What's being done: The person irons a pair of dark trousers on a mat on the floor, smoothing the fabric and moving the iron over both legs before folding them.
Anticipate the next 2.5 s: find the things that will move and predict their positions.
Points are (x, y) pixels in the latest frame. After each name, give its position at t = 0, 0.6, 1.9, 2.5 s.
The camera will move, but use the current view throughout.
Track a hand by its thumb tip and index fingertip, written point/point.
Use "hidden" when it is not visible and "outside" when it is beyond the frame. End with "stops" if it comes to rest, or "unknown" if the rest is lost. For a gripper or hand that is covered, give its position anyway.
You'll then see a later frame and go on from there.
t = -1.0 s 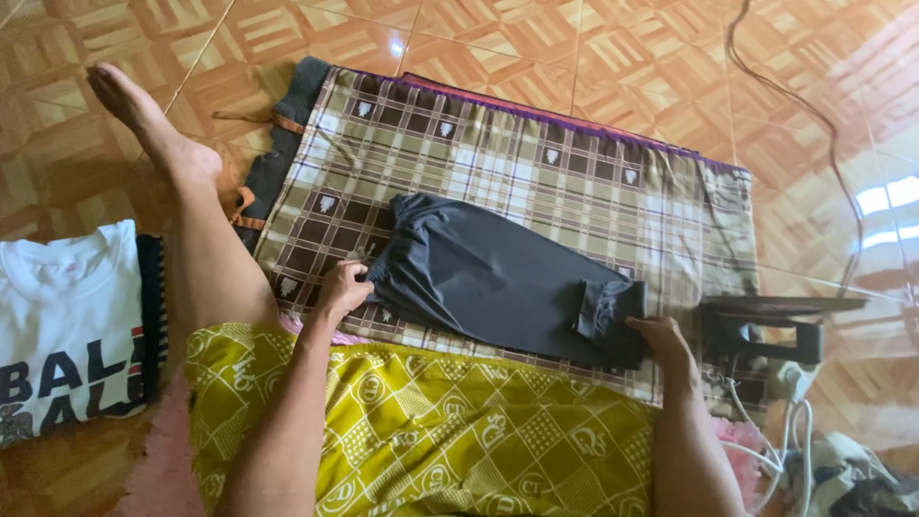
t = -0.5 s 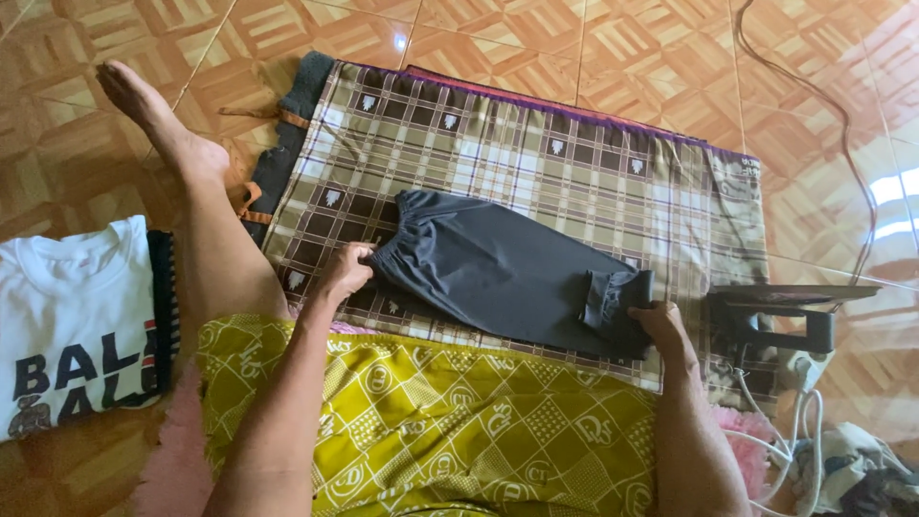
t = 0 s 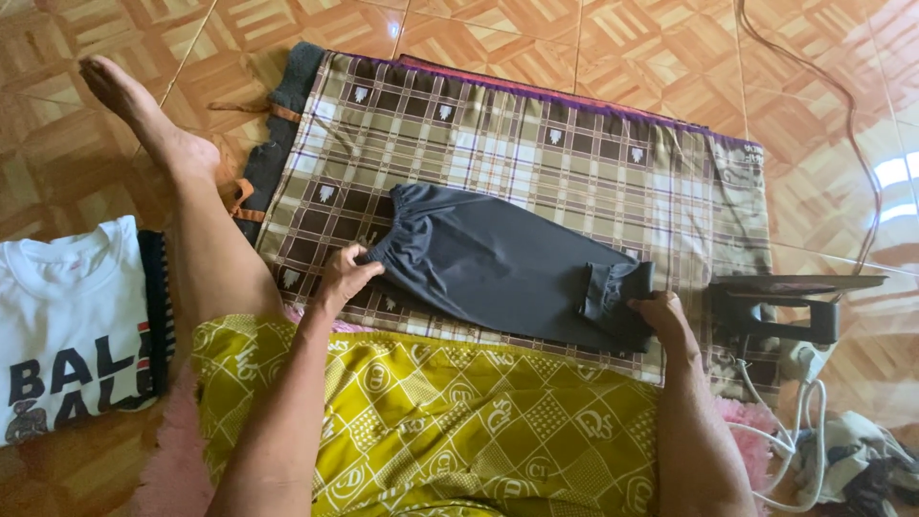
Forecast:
left hand: (381, 272)/(377, 266) (391, 261)/(381, 245) (437, 299)/(432, 287) (426, 266)/(419, 254)
right hand: (631, 304)/(641, 303) (633, 282)/(642, 294) (627, 290)/(632, 295) (618, 265)/(634, 262)

